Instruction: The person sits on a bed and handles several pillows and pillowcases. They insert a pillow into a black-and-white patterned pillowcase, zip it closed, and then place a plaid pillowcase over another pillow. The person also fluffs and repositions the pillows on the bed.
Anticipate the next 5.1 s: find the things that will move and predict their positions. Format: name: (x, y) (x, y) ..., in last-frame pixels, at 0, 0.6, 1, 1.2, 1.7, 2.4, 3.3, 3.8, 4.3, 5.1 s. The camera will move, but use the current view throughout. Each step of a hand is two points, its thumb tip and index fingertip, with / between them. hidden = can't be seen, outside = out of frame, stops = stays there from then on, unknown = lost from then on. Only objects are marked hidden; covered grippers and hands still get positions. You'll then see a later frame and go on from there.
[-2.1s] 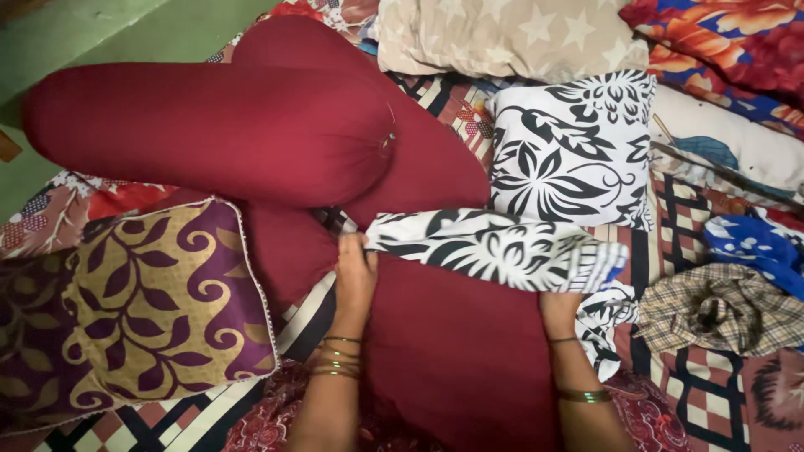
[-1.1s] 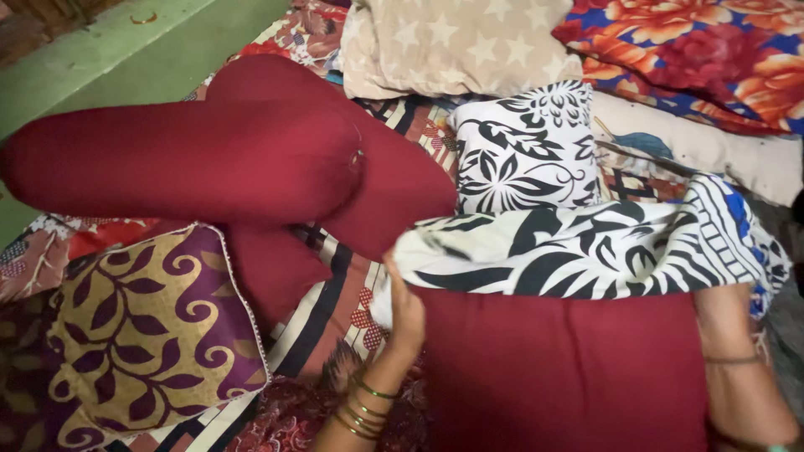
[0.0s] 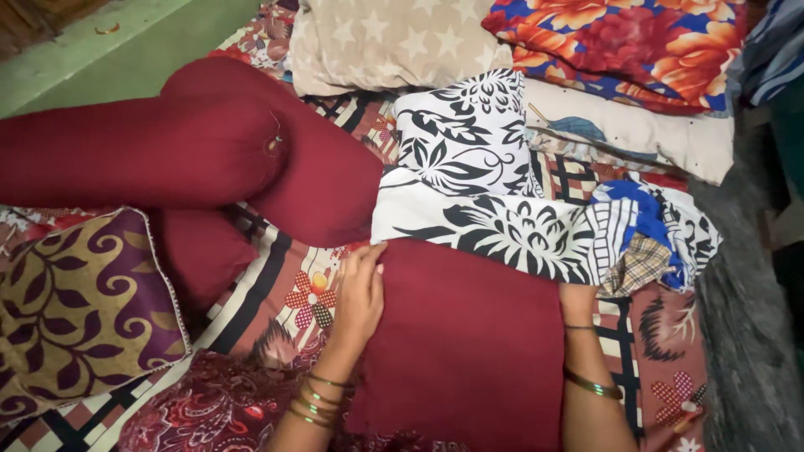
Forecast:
maroon square pillow: (462, 342) (464, 341) (471, 347) (468, 353) (466, 345) (462, 350) (469, 345) (476, 346) (487, 334) (480, 324)
black-and-white floral pillowcase: (496, 232) (495, 232) (490, 240) (483, 244) (481, 238) (474, 241) (469, 238) (478, 233) stops
left hand: (378, 267)/(380, 246) (434, 249)/(427, 216) (448, 264)/(449, 257) (443, 284)/(441, 262) (369, 254)/(367, 216) (369, 283)/(367, 261) (368, 302)/(361, 295) (501, 277)/(496, 242) (501, 262)/(502, 249) (468, 238)/(467, 237)
right hand: (565, 252)/(571, 233) (552, 262)/(560, 244) (546, 258)/(556, 238) (538, 257)/(544, 239) (554, 259)/(558, 241) (552, 253)/(555, 237) (547, 259)/(543, 250) (533, 276)/(529, 259) (536, 261)/(544, 251) (535, 288)/(534, 267)

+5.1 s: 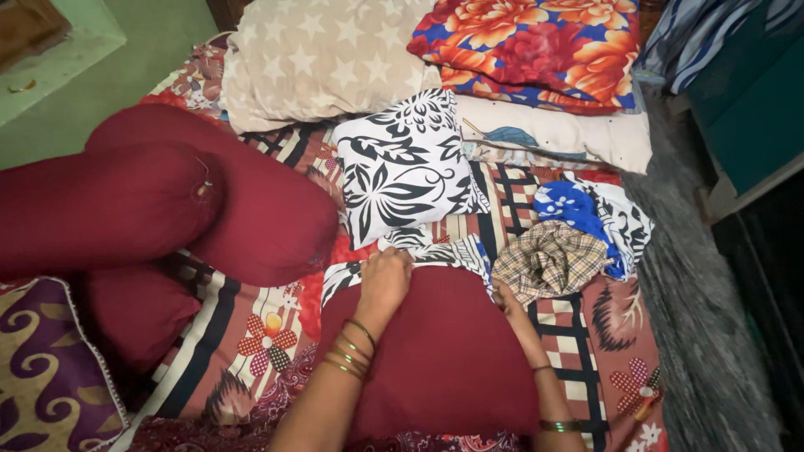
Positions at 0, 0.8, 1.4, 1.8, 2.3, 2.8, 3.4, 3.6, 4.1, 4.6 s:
maroon square pillow: (433, 352) (405, 379) (390, 396) (354, 400) (323, 396) (373, 393) (435, 357) (417, 360) (423, 311) (419, 313)
black-and-white floral pillowcase: (421, 257) (391, 264) (387, 291) (369, 292) (311, 280) (427, 250) (451, 272) (443, 285) (438, 261) (431, 250)
left hand: (410, 265)/(409, 264) (420, 303)/(406, 270) (418, 292)/(392, 254) (363, 267)/(354, 249) (245, 250)/(250, 241) (320, 252)/(324, 235) (401, 298)/(395, 278) (348, 246)/(352, 237) (366, 261)/(353, 241) (351, 230)/(358, 213)
right hand: (485, 305)/(483, 283) (443, 283)/(440, 274) (446, 346)/(440, 329) (400, 343)/(400, 296) (395, 330)/(388, 312) (379, 327)/(353, 278) (408, 288)/(404, 276) (389, 388)/(380, 343) (429, 322)/(419, 277) (426, 320)/(423, 278)

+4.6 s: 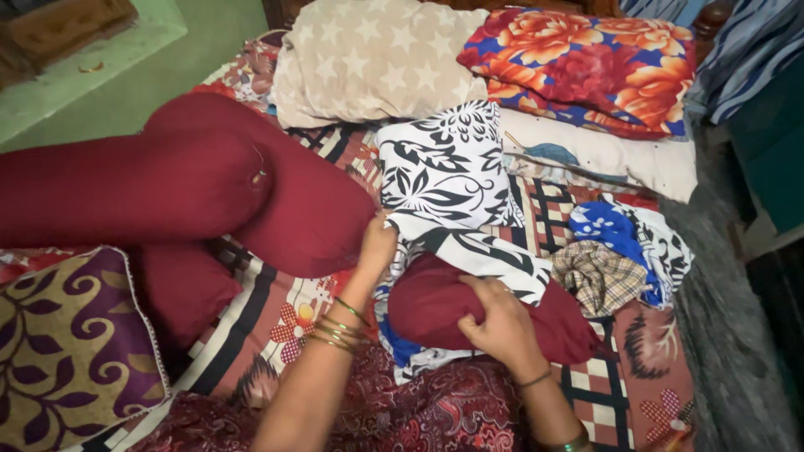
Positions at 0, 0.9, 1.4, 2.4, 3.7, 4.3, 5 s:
maroon square pillow: (459, 308) (458, 303) (466, 298) (452, 271) (456, 260) (494, 261) (469, 287)
black-and-white floral pillowcase: (467, 251) (465, 241) (466, 244) (446, 213) (455, 211) (496, 195) (474, 370)
left hand: (392, 225)/(400, 210) (417, 251)/(405, 197) (404, 247)/(419, 211) (429, 238)/(436, 219) (423, 236)/(410, 212) (458, 244)/(447, 214) (420, 252)/(417, 235)
right hand: (465, 314)/(464, 274) (461, 318)/(461, 288) (469, 311)/(466, 278) (440, 237)/(452, 235) (512, 241)/(503, 229) (559, 211)/(566, 200) (507, 222)/(506, 212)

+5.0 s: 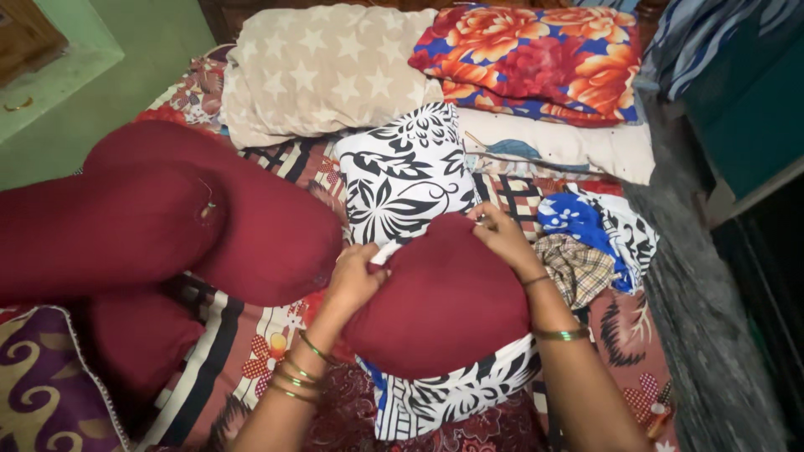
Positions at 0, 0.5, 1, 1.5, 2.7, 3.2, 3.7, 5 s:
maroon square pillow: (440, 301) (440, 313) (438, 285) (462, 312) (477, 310) (467, 276) (426, 275) (446, 310)
black-and-white floral pillowcase: (452, 389) (457, 392) (447, 365) (448, 393) (465, 373) (423, 320) (441, 325) (444, 325)
left hand: (385, 270)/(380, 253) (457, 252)/(450, 239) (405, 222)/(385, 206) (449, 260)/(441, 227) (444, 222)/(444, 214) (422, 285)/(422, 279) (385, 277)/(382, 265) (432, 288)/(440, 283)
right hand: (473, 229)/(472, 218) (470, 239)/(480, 221) (514, 237)/(513, 217) (483, 225)/(482, 207) (471, 281)/(478, 245) (403, 311)/(408, 296) (349, 335)/(346, 308) (448, 281)/(460, 284)

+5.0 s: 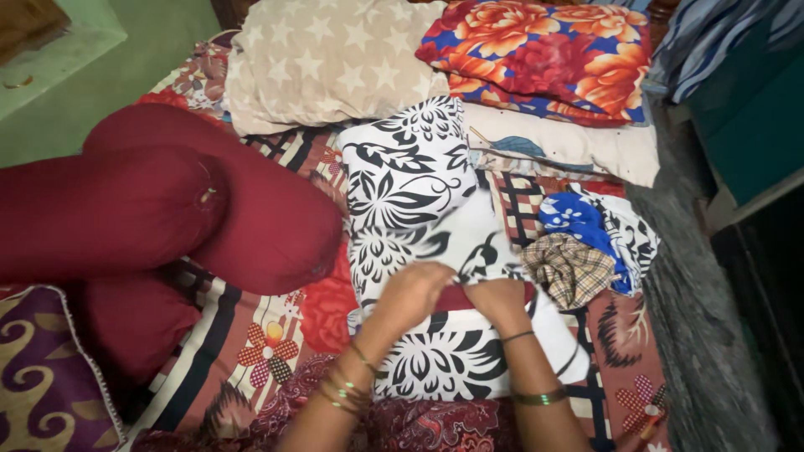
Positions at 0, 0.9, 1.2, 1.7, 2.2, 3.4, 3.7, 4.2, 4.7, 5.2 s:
black-and-white floral pillowcase: (452, 314) (458, 307) (459, 308) (458, 312) (460, 311) (432, 341) (446, 350) (436, 357) (424, 374) (427, 356)
left hand: (442, 275)/(451, 271) (424, 287)/(422, 280) (425, 263)/(421, 265) (396, 289)/(391, 294) (390, 269)/(387, 270) (411, 267)/(409, 270) (431, 285)/(421, 291) (433, 308)/(417, 302) (424, 281)/(419, 285) (429, 283)/(423, 288)
right hand: (458, 271)/(468, 274) (495, 287)/(498, 270) (494, 256)/(492, 252) (509, 264)/(519, 272) (521, 266)/(523, 269) (454, 265)/(455, 256) (472, 245)/(481, 238) (454, 254)/(456, 234) (441, 315)/(452, 309) (444, 281)/(453, 277)

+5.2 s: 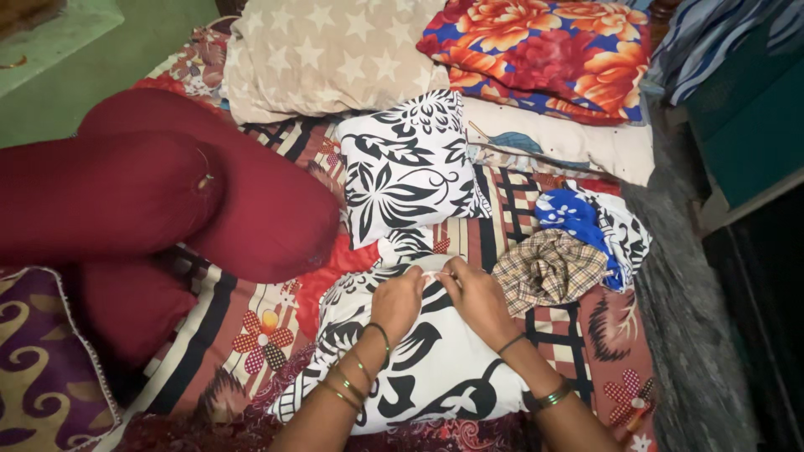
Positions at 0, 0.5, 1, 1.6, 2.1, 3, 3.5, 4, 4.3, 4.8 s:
black-and-white floral pillowcase: (421, 352) (423, 363) (409, 367) (405, 354) (417, 364) (416, 364) (416, 364) (414, 364) (411, 363) (421, 362)
left hand: (424, 279)/(417, 284) (438, 322)/(438, 327) (410, 327)/(400, 331) (319, 334)/(312, 337) (347, 342)/(348, 342) (331, 331)/(332, 324) (321, 365)/(315, 374) (314, 340)/(315, 326) (316, 330)/(315, 326) (338, 347)/(343, 348)
right hand: (439, 276)/(449, 273) (438, 279)/(448, 276) (445, 281)/(452, 280) (439, 282)/(440, 268) (356, 314)/(356, 307) (354, 312)/(360, 309) (354, 310)/(356, 309) (355, 310)/(357, 305) (353, 323)/(352, 306) (359, 323)/(361, 303)

